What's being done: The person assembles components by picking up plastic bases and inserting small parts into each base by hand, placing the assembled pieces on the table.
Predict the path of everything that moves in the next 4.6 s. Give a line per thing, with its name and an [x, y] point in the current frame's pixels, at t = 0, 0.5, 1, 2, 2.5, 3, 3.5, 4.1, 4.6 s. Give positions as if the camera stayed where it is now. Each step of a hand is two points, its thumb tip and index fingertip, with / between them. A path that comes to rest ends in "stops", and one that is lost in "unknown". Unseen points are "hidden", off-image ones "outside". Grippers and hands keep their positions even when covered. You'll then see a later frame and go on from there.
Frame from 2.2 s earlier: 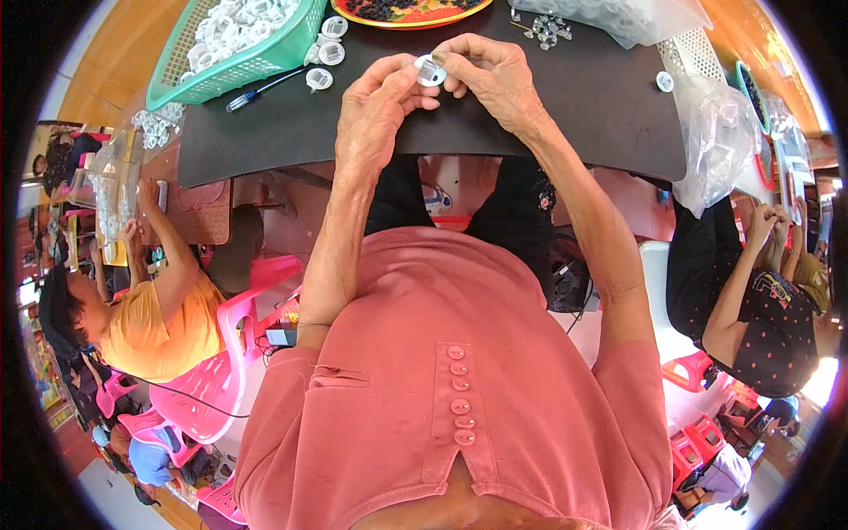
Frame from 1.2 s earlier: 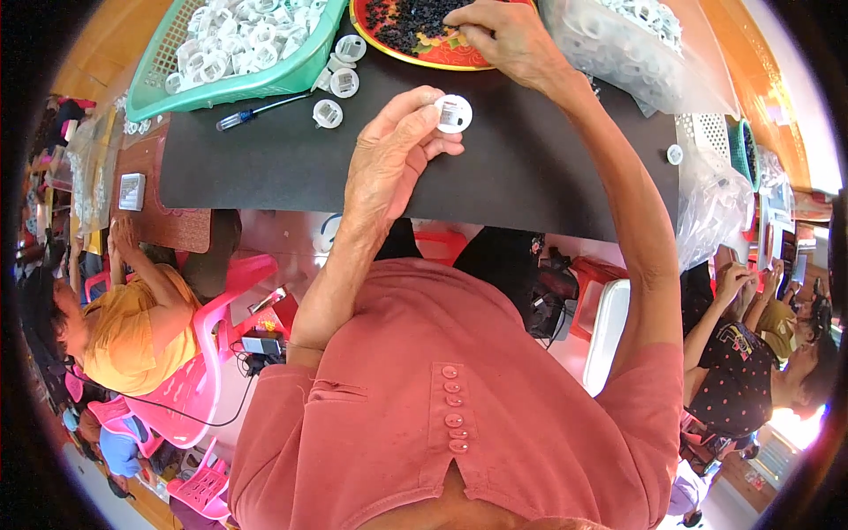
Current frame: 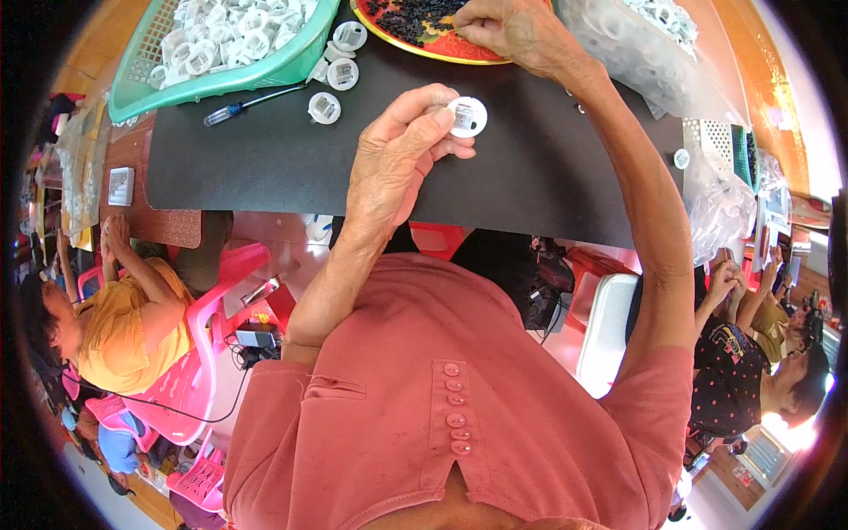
tiny black insert: hidden hidden hidden [484, 82] [481, 89] [465, 95] [462, 98] [459, 102] hidden
right hand: [466, 28]/[460, 19] [465, 31]/[461, 25] [467, 32]/[455, 26] [496, 91]/[492, 70] [492, 98]/[493, 76] [476, 99]/[479, 83] [476, 101]/[476, 84] [475, 111]/[471, 94] [464, 126]/[466, 91]

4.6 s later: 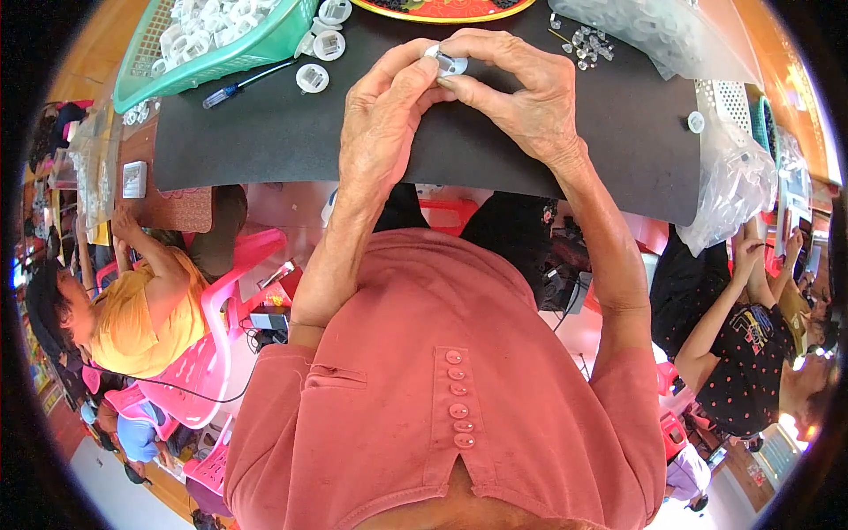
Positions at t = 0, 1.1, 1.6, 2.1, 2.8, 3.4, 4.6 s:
round white plastic base: [448, 64] [442, 70] [444, 71] [449, 80] [434, 73] [454, 83] hidden
left hand: [424, 59]/[441, 44] [412, 58]/[448, 53] [415, 58]/[448, 54] [424, 62]/[457, 61] [406, 59]/[439, 54] [420, 65]/[438, 52] [461, 86]/[483, 87]
right hand: [453, 84]/[450, 48] [452, 90]/[453, 38] [448, 92]/[444, 49] [451, 97]/[452, 48] [448, 94]/[443, 68] [451, 98]/[443, 57] [367, 27]/[344, 1]

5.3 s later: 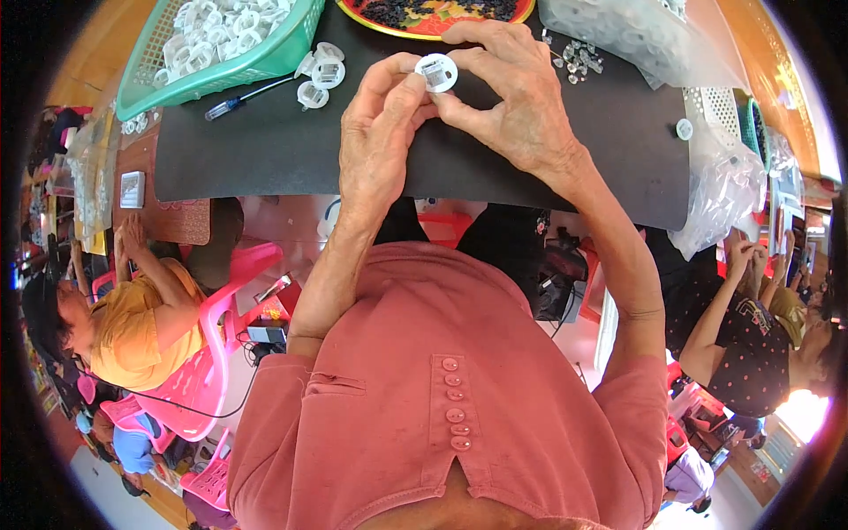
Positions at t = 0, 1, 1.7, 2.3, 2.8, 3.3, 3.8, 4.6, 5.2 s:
round white plastic base: [436, 73] [447, 84] [429, 91] [431, 90] [430, 90] [431, 90] [428, 85] [434, 76] [433, 80]
right hand: [452, 96]/[454, 58] [464, 76]/[456, 71] [458, 6]/[467, 7] [450, 13]/[433, 9] [448, 8]/[452, 7] [460, 17]/[457, 19] [460, 15]/[456, 8] [447, 63]/[439, 48] [449, 66]/[443, 52]

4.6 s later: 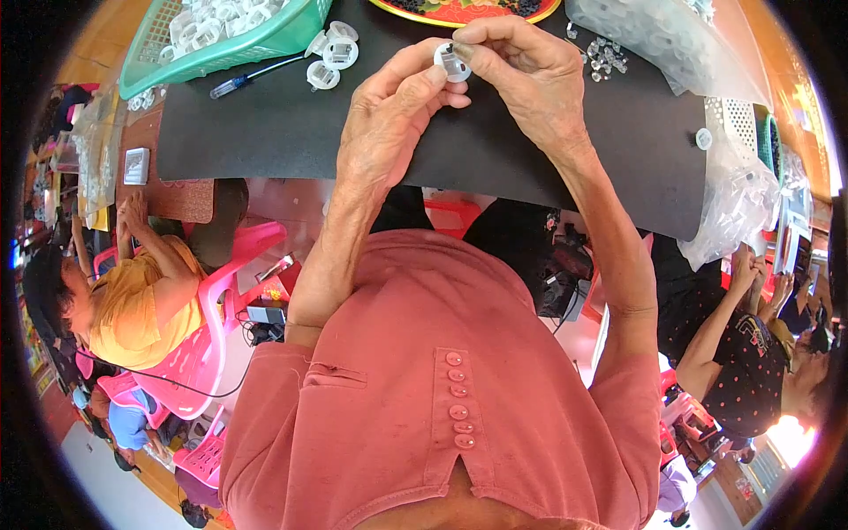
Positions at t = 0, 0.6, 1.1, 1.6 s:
right hand: [467, 49]/[460, 33] [469, 53]/[464, 37] [469, 63]/[462, 48] [463, 67]/[456, 52]

